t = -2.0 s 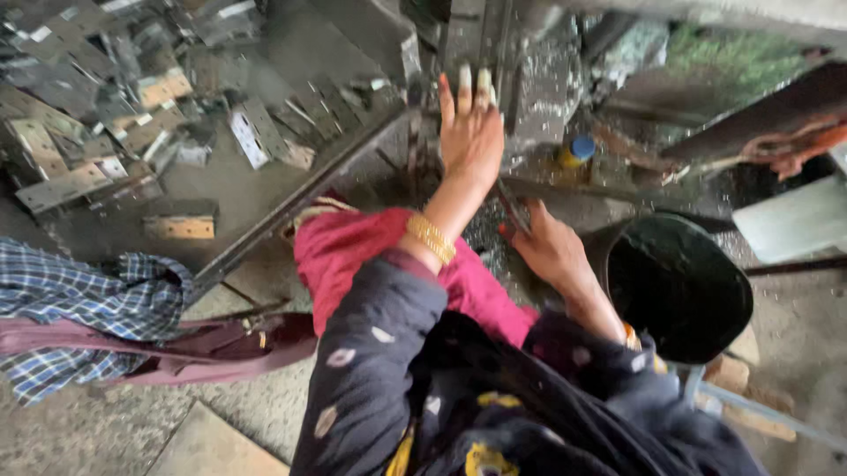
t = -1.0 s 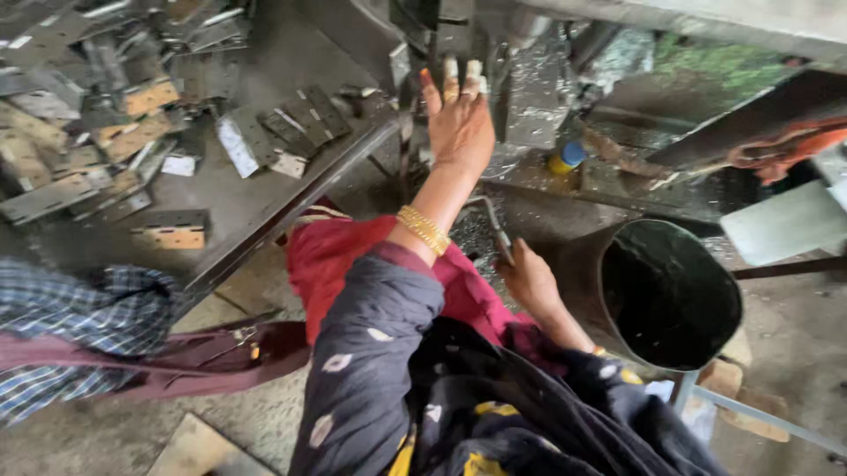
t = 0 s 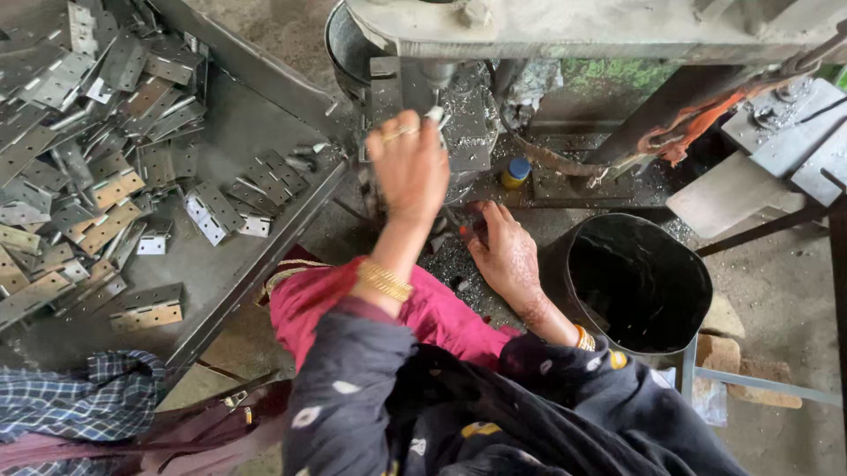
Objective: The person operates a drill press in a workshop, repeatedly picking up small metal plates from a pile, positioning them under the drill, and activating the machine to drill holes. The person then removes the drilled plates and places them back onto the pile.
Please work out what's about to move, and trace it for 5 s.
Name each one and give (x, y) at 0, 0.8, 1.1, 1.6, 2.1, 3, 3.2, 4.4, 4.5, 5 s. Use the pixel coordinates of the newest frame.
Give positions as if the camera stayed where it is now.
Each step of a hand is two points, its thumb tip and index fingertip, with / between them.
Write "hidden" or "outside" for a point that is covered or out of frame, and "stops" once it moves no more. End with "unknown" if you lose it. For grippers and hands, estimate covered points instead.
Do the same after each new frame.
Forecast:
bent metal drill press lever: (458, 225) (461, 231) (469, 254) (468, 239) (464, 238) (455, 235) (455, 232) (460, 235) stops
steel hinge with holes: (418, 95) (420, 109) (421, 119) (423, 109) (417, 92) hidden hidden hidden hidden hidden
steel hinge with holes: (213, 213) (213, 213) (213, 213) (213, 213) (213, 213) (213, 213) (173, 213) (275, 186) (347, 150) (412, 107)
left hand: (435, 145)/(429, 122) (428, 156)/(416, 135) (437, 163)/(416, 139) (434, 159)/(422, 140) (419, 145)/(416, 129) (319, 195)/(311, 180) (246, 209)/(202, 190) (270, 195)/(263, 165) (345, 164)/(342, 142) (446, 184)/(418, 149)
right hand: (468, 231)/(480, 206) (476, 252)/(487, 232) (471, 274)/(489, 260) (472, 270)/(492, 256) (471, 264)/(482, 249) (474, 257)/(482, 230) (470, 256)/(478, 231) (461, 254)/(476, 234) (460, 253)/(473, 237) (458, 265)/(467, 222)

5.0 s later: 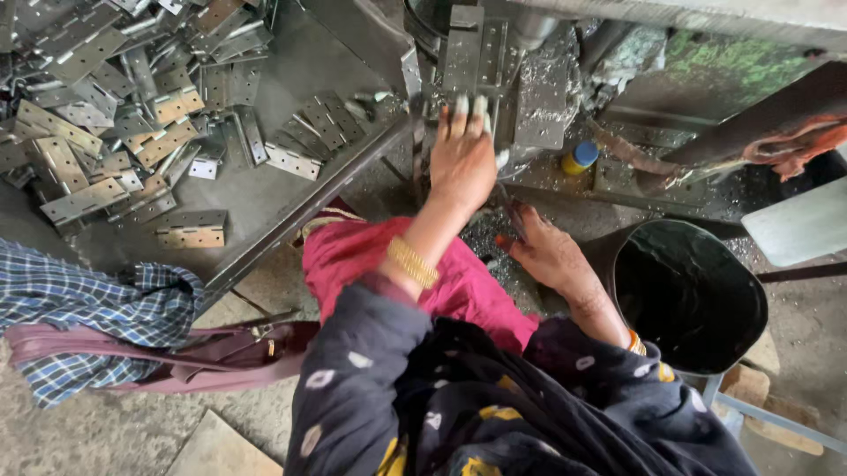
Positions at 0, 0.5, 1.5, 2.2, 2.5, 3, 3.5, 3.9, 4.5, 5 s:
bent metal drill press lever: (512, 214) (510, 227) (509, 231) (512, 226) (514, 192) (517, 189) (511, 223) (507, 216) (511, 213) (509, 221)
steel hinge with holes: (491, 63) (492, 53) (492, 56) (492, 45) (494, 82) (494, 71) (494, 57) (490, 45) (494, 54) (492, 38)
left hand: (504, 154)/(482, 112) (493, 122)/(486, 90) (489, 108)/(485, 77) (494, 107)/(487, 81) (497, 143)/(492, 119) (500, 150)/(482, 119) (497, 126)/(485, 91) (492, 111)/(488, 80) (486, 104)/(483, 72) (490, 86)/(486, 60)
right hand: (500, 238)/(517, 197) (510, 247)/(528, 233) (508, 257)/(520, 244) (512, 246)/(533, 223) (522, 202)/(544, 174) (525, 209)/(535, 175) (504, 258)/(524, 246) (504, 246)/(522, 235) (509, 241)/(526, 218) (509, 247)/(532, 230)

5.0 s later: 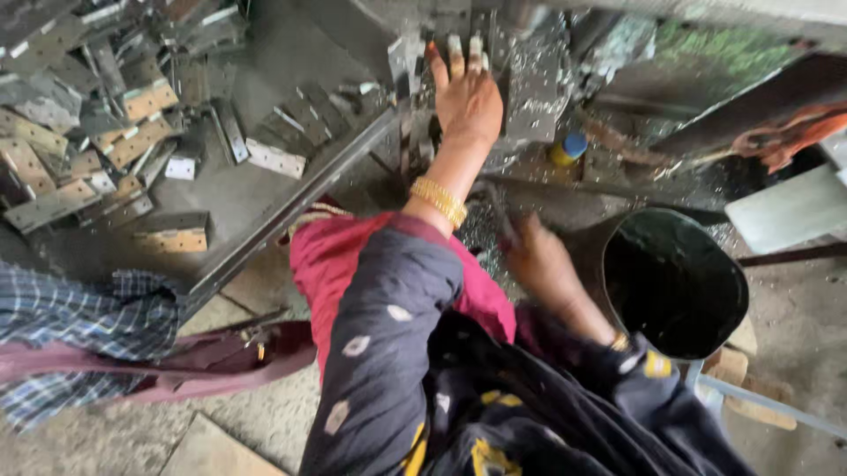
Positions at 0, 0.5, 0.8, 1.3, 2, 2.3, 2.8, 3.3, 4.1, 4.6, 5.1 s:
bent metal drill press lever: (503, 219) (503, 212) (500, 225) (493, 204) (494, 207) (498, 203) (508, 201) (511, 207) (508, 227) (508, 217) (507, 220)
steel hinge with holes: (484, 34) (483, 74) (485, 64) hidden hidden hidden hidden hidden hidden hidden hidden
steel hinge with holes: (315, 114) (315, 114) (315, 114) (315, 114) (298, 151) (305, 152) (482, 128) (492, 67) (490, 63) (495, 52) (496, 48)
left hand: (482, 84)/(478, 57) (475, 135)/(474, 105) (479, 123)/(478, 99) (430, 119)/(424, 99) (307, 148)/(273, 128) (302, 156)/(296, 135) (484, 158)/(491, 136) (491, 143)/(474, 110) (486, 134)/(476, 105) (483, 125)/(478, 91) (487, 103)/(484, 73)
right hand: (503, 246)/(526, 228) (496, 235)/(523, 208) (505, 256)/(521, 240) (512, 215)/(528, 191) (510, 226)/(521, 205) (511, 220)/(522, 200) (513, 216)/(529, 197) (509, 224)/(529, 195) (506, 248)/(522, 228) (506, 245)/(528, 238) (507, 246)/(521, 230)

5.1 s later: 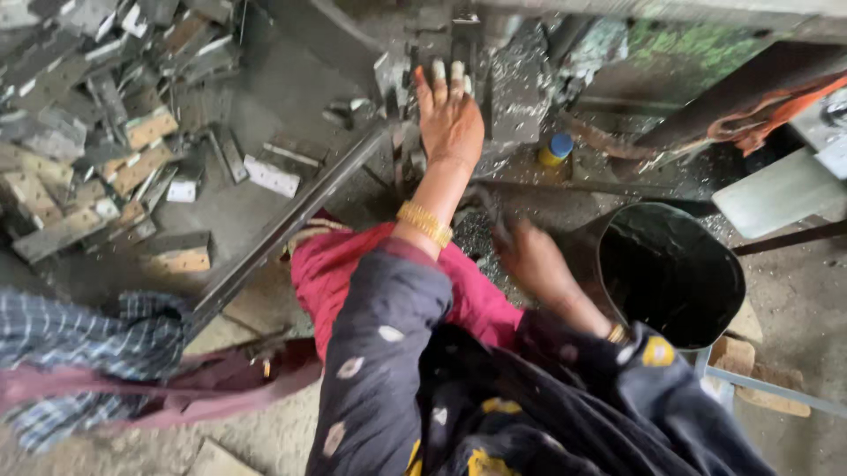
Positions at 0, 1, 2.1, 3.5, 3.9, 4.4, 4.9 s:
bent metal drill press lever: (495, 218) (493, 220) (499, 196) (488, 224) (487, 228) (488, 229) (480, 227)
steel hinge with holes: (466, 53) (464, 42) (467, 128) (458, 74) (455, 65) (452, 59) (418, 55)
left hand: (465, 106)/(461, 78) (461, 108)/(459, 78) (476, 134)/(467, 123) (467, 128)/(449, 97) (458, 118)/(451, 93) (458, 106)/(450, 81) (443, 104)/(433, 80)
right hand: (497, 244)/(510, 227) (492, 251)/(515, 240) (498, 208)/(516, 190) (486, 250)/(502, 238) (484, 250)/(501, 241) (485, 254)/(503, 242) (482, 262)/(497, 236)

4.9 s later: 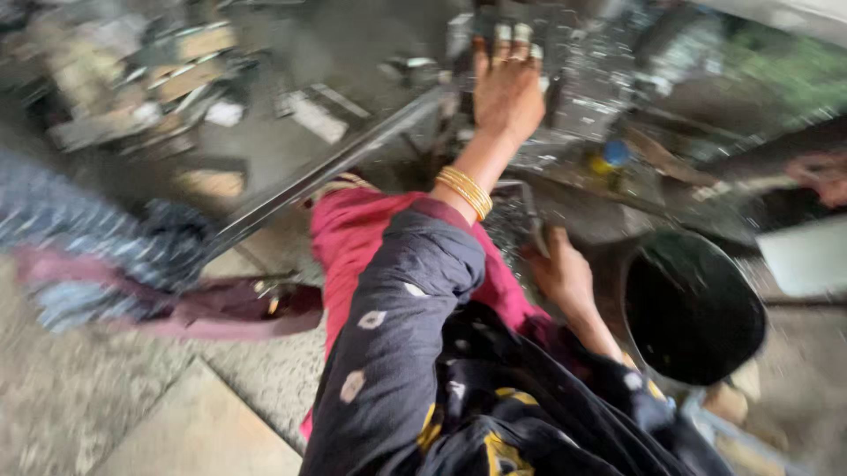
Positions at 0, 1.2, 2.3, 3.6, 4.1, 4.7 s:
bent metal drill press lever: (533, 222) (553, 208) (549, 222) (536, 232) (547, 224) (545, 221)
steel hinge with holes: (337, 100) (368, 113) (555, 67) (557, 43) (571, 22) (566, 47)
left hand: (536, 87)/(533, 60) (353, 125)/(350, 111) (549, 129)/(541, 91) (538, 98)/(542, 74) (554, 81)/(555, 62) (548, 93)/(554, 61)
right hand: (527, 257)/(548, 236) (570, 218)/(577, 215) (540, 256)/(558, 234) (538, 255)/(554, 242) stops

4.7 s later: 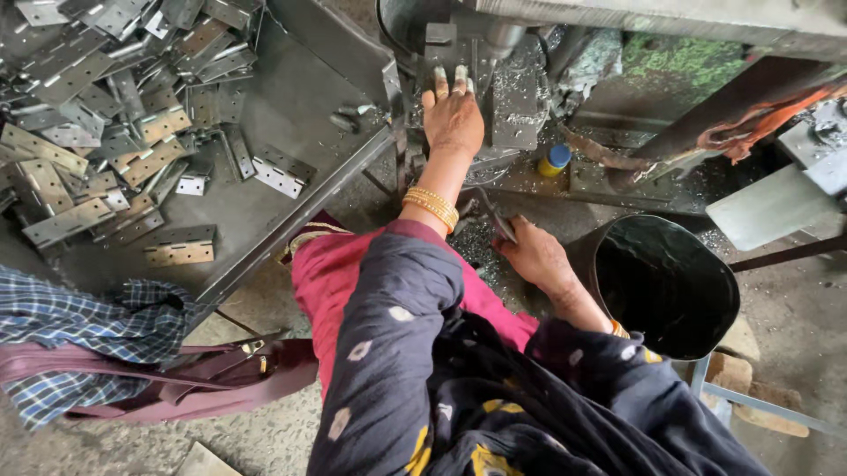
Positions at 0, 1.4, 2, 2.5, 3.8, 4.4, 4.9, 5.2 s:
bent metal drill press lever: (495, 217) (495, 204) (491, 233) (494, 221) (485, 225) (477, 225) (493, 206) (490, 207)
steel hinge with holes: (472, 58) (466, 76) (466, 94) (466, 88) (458, 61) (436, 50) hidden hidden
shiny steel hinge with holes: (281, 173) (281, 173) (281, 173) (281, 173) (281, 173) (281, 173) (259, 175) (278, 188)
left hand: (466, 102)/(465, 72) (473, 145)/(456, 125) (464, 144)/(459, 123) (463, 130)/(460, 107) (452, 111)/(447, 78) (450, 100)/(442, 68) (281, 159)/(251, 142) (279, 162)/(259, 146)
right hand: (498, 247)/(513, 236) (492, 220)/(509, 198) (490, 256)/(507, 246) (493, 249)/(508, 235) (491, 254)/(506, 239) (481, 258)/(495, 242) (509, 201)/(522, 180) (506, 208)/(516, 184)

